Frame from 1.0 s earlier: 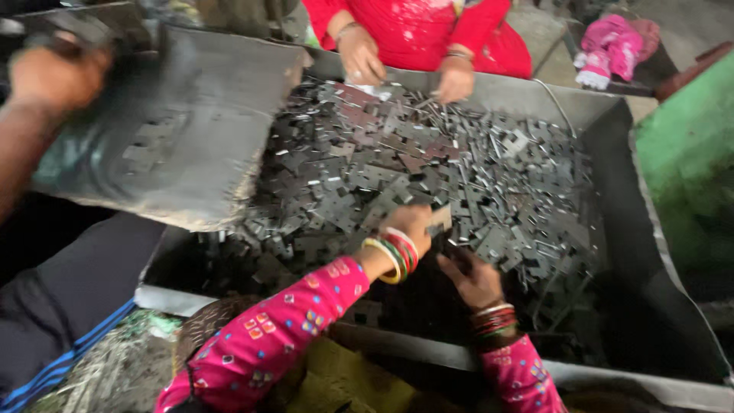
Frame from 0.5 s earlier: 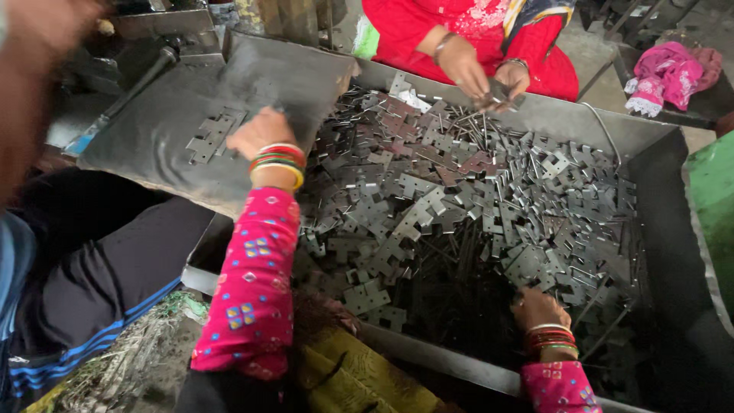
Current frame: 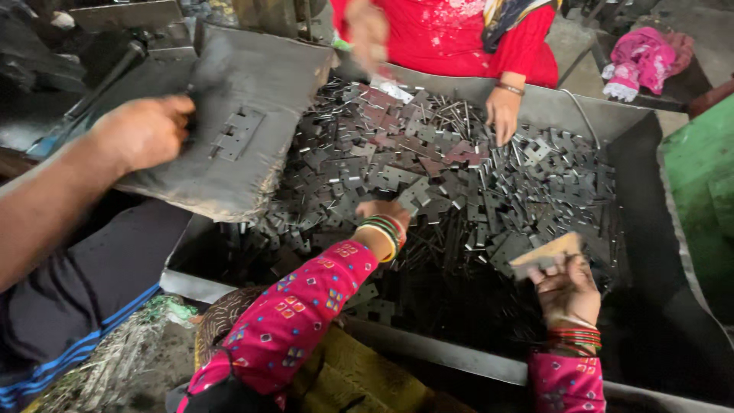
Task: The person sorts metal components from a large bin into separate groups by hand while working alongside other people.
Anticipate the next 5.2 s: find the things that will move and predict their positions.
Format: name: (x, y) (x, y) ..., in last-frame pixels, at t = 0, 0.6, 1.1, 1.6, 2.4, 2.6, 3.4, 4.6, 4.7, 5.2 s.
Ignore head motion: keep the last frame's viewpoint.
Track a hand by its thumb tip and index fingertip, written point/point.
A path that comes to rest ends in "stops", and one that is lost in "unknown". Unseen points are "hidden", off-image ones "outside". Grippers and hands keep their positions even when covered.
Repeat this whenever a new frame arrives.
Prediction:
notched metal hinge leaf: (546, 255) (460, 281) (456, 280) (457, 272) (579, 287) (546, 274) (522, 242) hidden hidden hidden
shiny metal hinge leaf: hidden hidden hidden (460, 214) (496, 213) (501, 224) (495, 204) (242, 136) stops
perforated metal hinge leaf: hidden hidden hidden hidden hidden hidden hidden (517, 253) (534, 258) (523, 282)
left hand: (400, 231)/(397, 219) (384, 242)/(378, 240) (381, 241)/(376, 235) (427, 230)/(429, 206) (464, 217)/(463, 215) (475, 229)/(468, 230) (449, 221)/(452, 205) (328, 142)/(325, 143) (389, 182)/(384, 179) (424, 242)/(423, 235)
right hand: (573, 258)/(572, 257) (455, 275)/(474, 276) (457, 290)/(462, 276) (453, 291)/(462, 279) (615, 280)/(598, 278) (569, 263)/(553, 254) (507, 269)/(507, 268) (548, 254)/(547, 252) (565, 259)/(567, 255) (533, 248)/(511, 260)

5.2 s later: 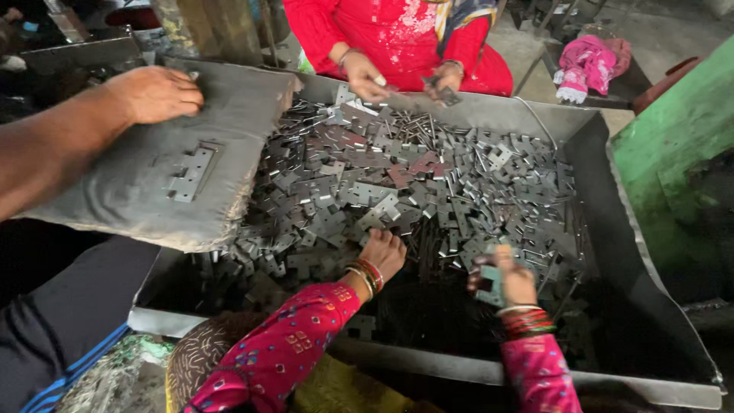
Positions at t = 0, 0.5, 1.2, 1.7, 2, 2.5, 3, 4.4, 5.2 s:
perforated metal hinge leaf: (491, 283) (448, 274) (464, 260) (343, 219) (278, 197) (181, 164) (181, 164) (181, 164) hidden
dark metal hinge leaf: hidden hidden hidden hidden hidden (483, 259) (541, 277) (458, 271) hidden
left hand: (396, 253)/(395, 247) (401, 254)/(397, 252) (459, 293)/(442, 263) (356, 184)/(356, 183) (186, 139)/(186, 143) (381, 214)/(371, 203) (372, 230)/(368, 224) (466, 301)/(446, 276) (200, 137)/(191, 136)
right hand: (500, 249)/(481, 263) (460, 278)/(451, 269) (467, 255)/(448, 261) (472, 282)/(479, 274) (468, 284)/(474, 274) (472, 264)/(473, 260) (583, 262)/(557, 250) (474, 249)/(448, 258) (498, 285)/(519, 278)

